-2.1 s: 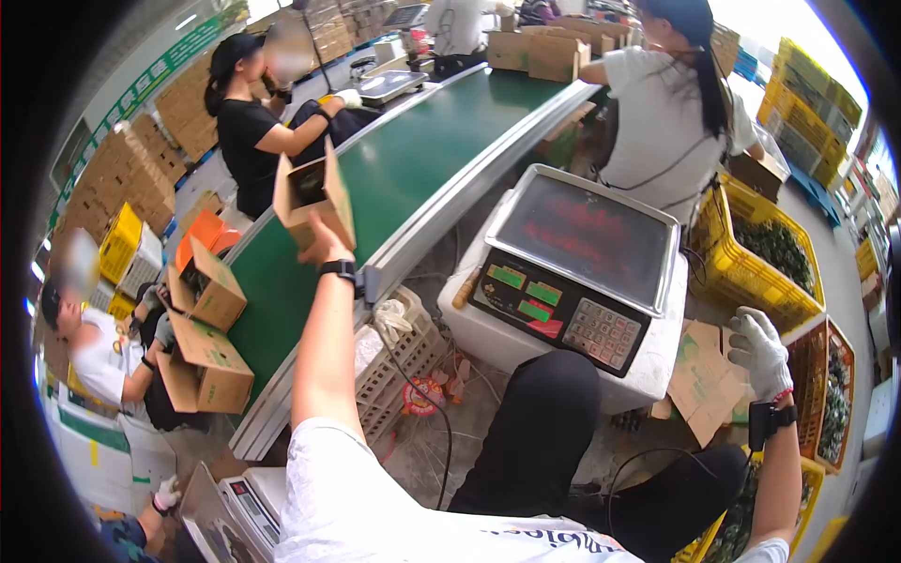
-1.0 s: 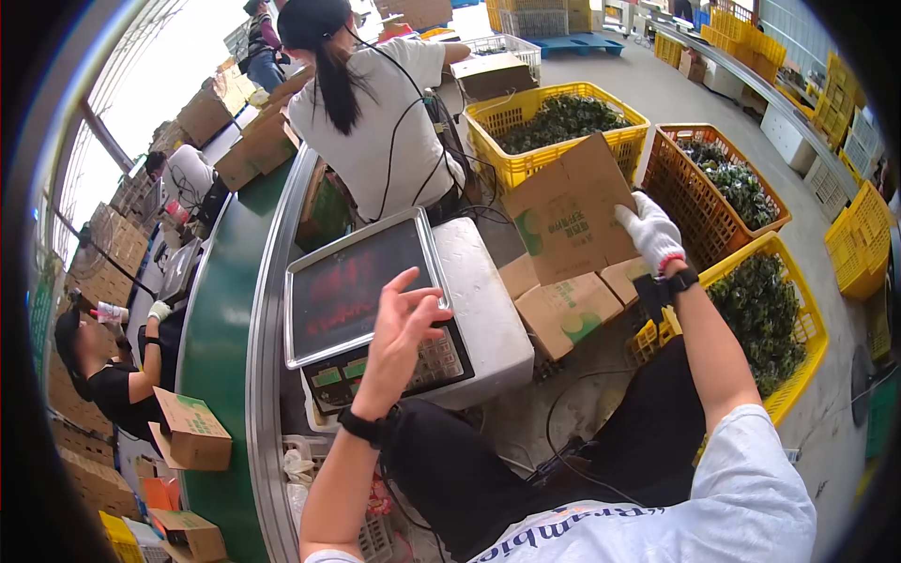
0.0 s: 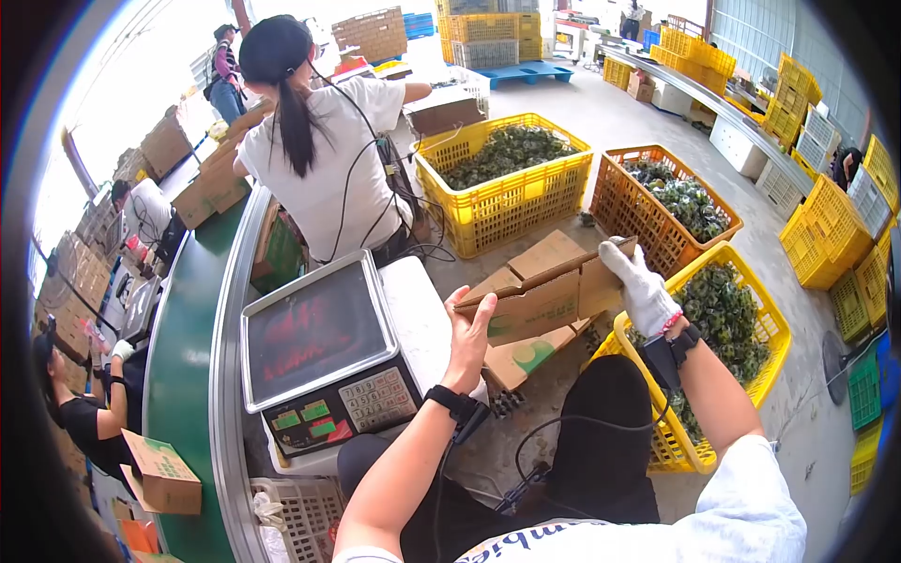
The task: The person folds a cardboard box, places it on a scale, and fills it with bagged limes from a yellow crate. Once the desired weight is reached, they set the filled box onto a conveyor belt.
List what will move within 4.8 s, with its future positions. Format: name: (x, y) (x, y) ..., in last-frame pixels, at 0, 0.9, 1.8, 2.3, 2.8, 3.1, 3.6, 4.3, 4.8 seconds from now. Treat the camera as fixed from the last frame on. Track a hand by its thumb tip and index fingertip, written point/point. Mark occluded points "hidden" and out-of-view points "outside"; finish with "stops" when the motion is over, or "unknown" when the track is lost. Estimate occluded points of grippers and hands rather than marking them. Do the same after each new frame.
open printed cardboard box: (542, 298) (543, 304) (556, 309) (557, 320) (560, 291) (693, 315) (672, 342) (681, 346) (673, 266)
handful of bagged limes: hidden hidden hidden hidden hidden hidden (692, 386) (691, 325) (685, 270)
left hand: (487, 295)/(469, 288) (534, 334)/(504, 301) (539, 315)/(529, 270) (546, 337)/(563, 285) (555, 302)/(560, 248) (689, 303)/(679, 258) (677, 344)/(673, 325) (688, 327)/(657, 306) (646, 269)/(663, 291)
right hand: (609, 259)/(610, 245) (568, 266)/(573, 257) (606, 300)/(574, 286) (708, 336)/(712, 339) (702, 379)/(714, 392) (694, 384)/(700, 395) (697, 372)/(702, 389) (717, 349)/(695, 341) (708, 348)/(727, 348)

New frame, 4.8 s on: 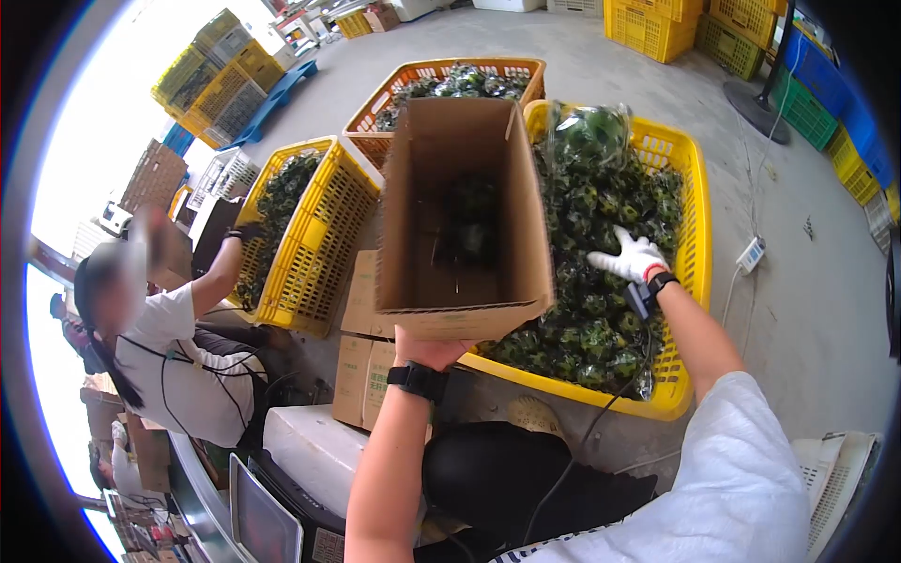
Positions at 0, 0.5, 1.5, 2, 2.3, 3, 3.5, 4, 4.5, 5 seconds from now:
open printed cardboard box: (462, 218) (419, 239) (274, 446) (226, 475) (218, 523) (238, 555) (227, 549) stops
handful of bagged limes: (469, 222) (400, 255) hidden hidden hidden hidden hidden hidden hidden hidden
handful of bagged limes: hidden (584, 277) (578, 303) (175, 545) hidden hidden hidden hidden hidden hidden
left hand: (412, 279)/(464, 271) (338, 303)/(377, 289) (254, 530)/(266, 498) (247, 557)/(244, 520) outside/(244, 537) (253, 560)/(255, 553) outside (188, 521)/(168, 523) (234, 547)/(220, 549) (232, 550)/(218, 553)
right hand: (591, 256)/(619, 225) (577, 309)/(586, 263) (575, 322)/(570, 275) (184, 545)/(160, 544) outside/(176, 546) outside (254, 413)/(245, 373) (577, 311)/(576, 288) (571, 336)/(570, 304) (382, 387)/(351, 346)

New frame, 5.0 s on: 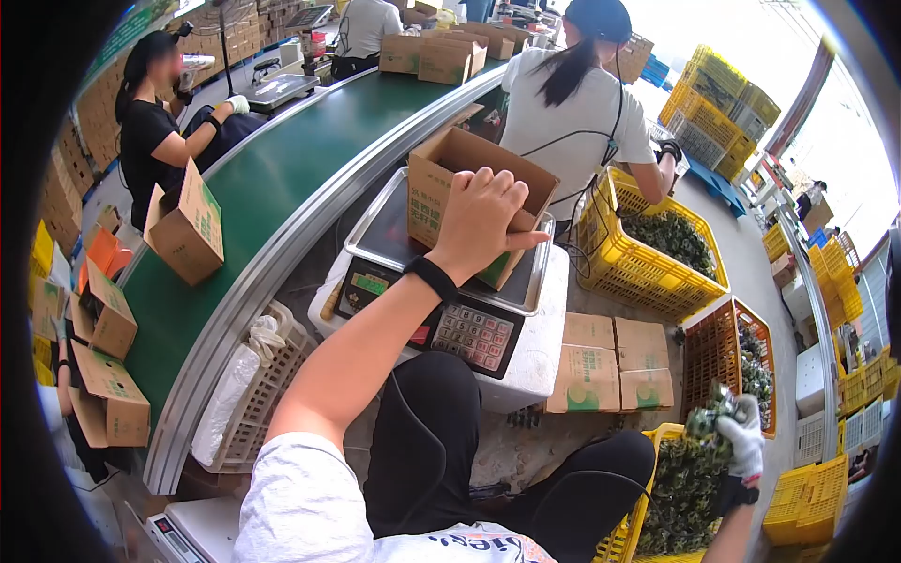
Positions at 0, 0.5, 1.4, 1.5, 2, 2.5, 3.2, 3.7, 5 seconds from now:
handful of bagged limes: (715, 422) (504, 122) (519, 144) (535, 140) (578, 150) (717, 375) hidden hidden hidden
left hand: (546, 237)/(517, 198) (540, 241)/(511, 204) (569, 253)/(551, 216) (599, 275)/(582, 238) (604, 309)/(584, 310) (606, 319)/(591, 315) (599, 326)/(585, 325) (573, 298)/(558, 294) (573, 285)/(559, 283)
right hand: (721, 425)/(733, 403) (506, 118)/(523, 79) (516, 155)/(514, 115) (522, 147)/(524, 111) (575, 147)/(578, 116) (713, 367)/(713, 331) (457, 192)/(440, 175) (499, 199)/(496, 193) (598, 121)/(595, 118)

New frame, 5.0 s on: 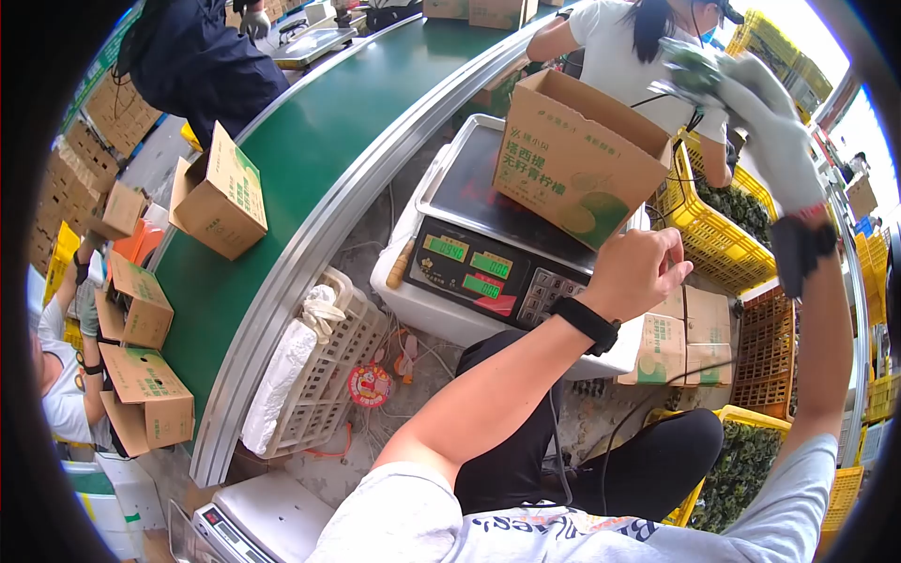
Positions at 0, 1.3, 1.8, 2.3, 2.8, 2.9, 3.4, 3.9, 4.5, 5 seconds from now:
open printed cardboard box: (581, 159) (581, 159) (581, 159) (581, 159) (581, 159) (581, 159) (581, 159) (568, 171) (553, 172) (563, 180)
bagged lime: hidden hidden (771, 436) (658, 107) hidden hidden hidden hidden hidden hidden
left hand: (689, 268)/(673, 264) (697, 310)/(689, 307) (701, 314)/(697, 310) (694, 323)/(685, 314) (709, 331)/(699, 319) (708, 330)/(698, 319) (710, 330)/(700, 319) (555, 190)/(545, 166) (543, 215)/(531, 200) (541, 220)/(530, 204)
right hand: (727, 92)/(721, 86) (696, 464)/(710, 463) (779, 441)/(774, 421) (704, 126)/(690, 84) (740, 161)/(730, 136) (734, 168)/(724, 143) (692, 178)/(686, 143) (655, 238)/(655, 213) (595, 203)/(571, 179) (604, 155)/(595, 139)

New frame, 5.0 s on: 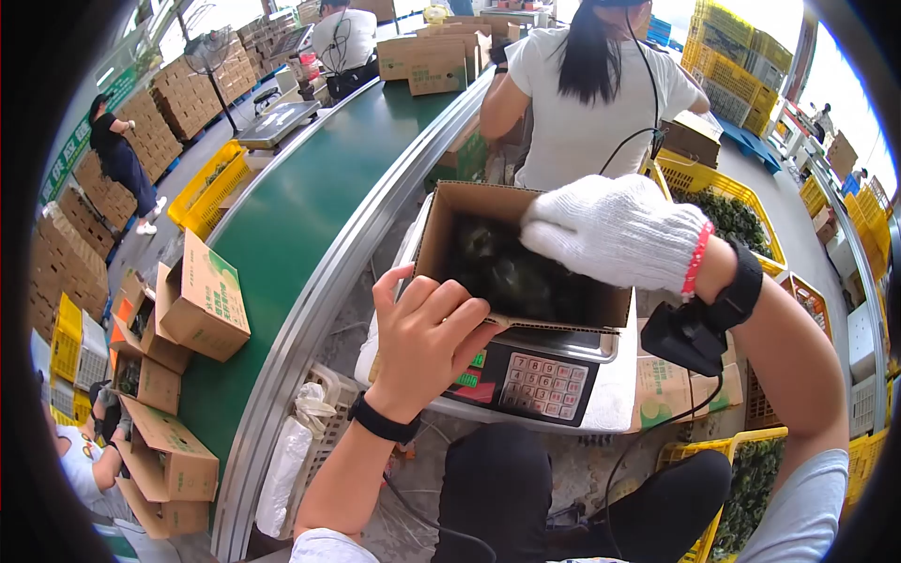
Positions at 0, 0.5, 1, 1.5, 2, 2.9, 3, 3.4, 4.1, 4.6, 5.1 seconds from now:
open printed cardboard box: (524, 259) (519, 244) (541, 244) (514, 247) (495, 224) (532, 240) (532, 240) (532, 240) (532, 240) (532, 240) (526, 233)
bagged lime: hidden hidden hidden hidden hidden (747, 460) (762, 441) (699, 210) (546, 231) (546, 231) hidden
left hand: (494, 326)/(478, 314) (507, 306)/(489, 297) (541, 289)/(512, 253) (537, 214)/(500, 221) (512, 151)/(491, 167) (519, 177)/(504, 175) (490, 197)/(488, 194) (416, 344)/(453, 329) (287, 341)/(346, 335) (329, 311)/(373, 300) (475, 220)/(461, 204)
right hand: (550, 247)/(541, 227) (574, 260)/(567, 255) (796, 290)/(789, 273) (757, 500)/(760, 490) (729, 489)/(739, 471) (766, 450)/(762, 448) (778, 433)/(776, 428) (750, 237)/(742, 206) (724, 239)/(712, 219) (640, 280)/(647, 214) (569, 241)/(556, 226)

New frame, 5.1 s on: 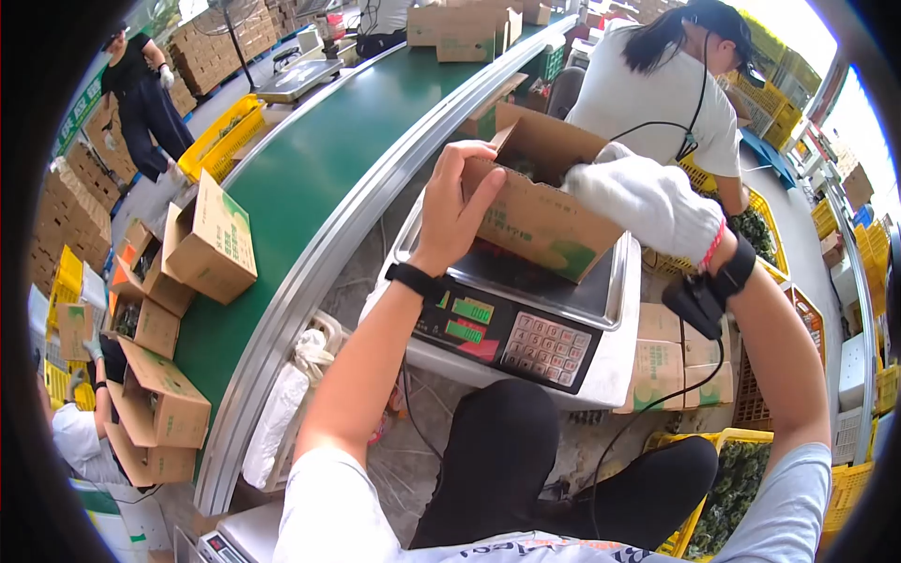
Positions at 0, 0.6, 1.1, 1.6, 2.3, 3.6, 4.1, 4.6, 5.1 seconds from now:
left hand: (502, 172)/(490, 156) (510, 178)/(497, 145) (510, 173)/(497, 133) (410, 148)/(405, 131) (492, 150)/(487, 126) (517, 212)/(500, 168) (516, 216)/(497, 166) (511, 224)/(499, 164) (424, 207)/(409, 167)
right hand: (590, 200)/(578, 186) (569, 180)/(552, 174) (567, 156)/(550, 151) (711, 241)/(699, 228) (621, 257)/(631, 188) (561, 197)/(543, 191) (560, 194)/(559, 183) (554, 195)/(543, 185) (707, 201)/(695, 176)

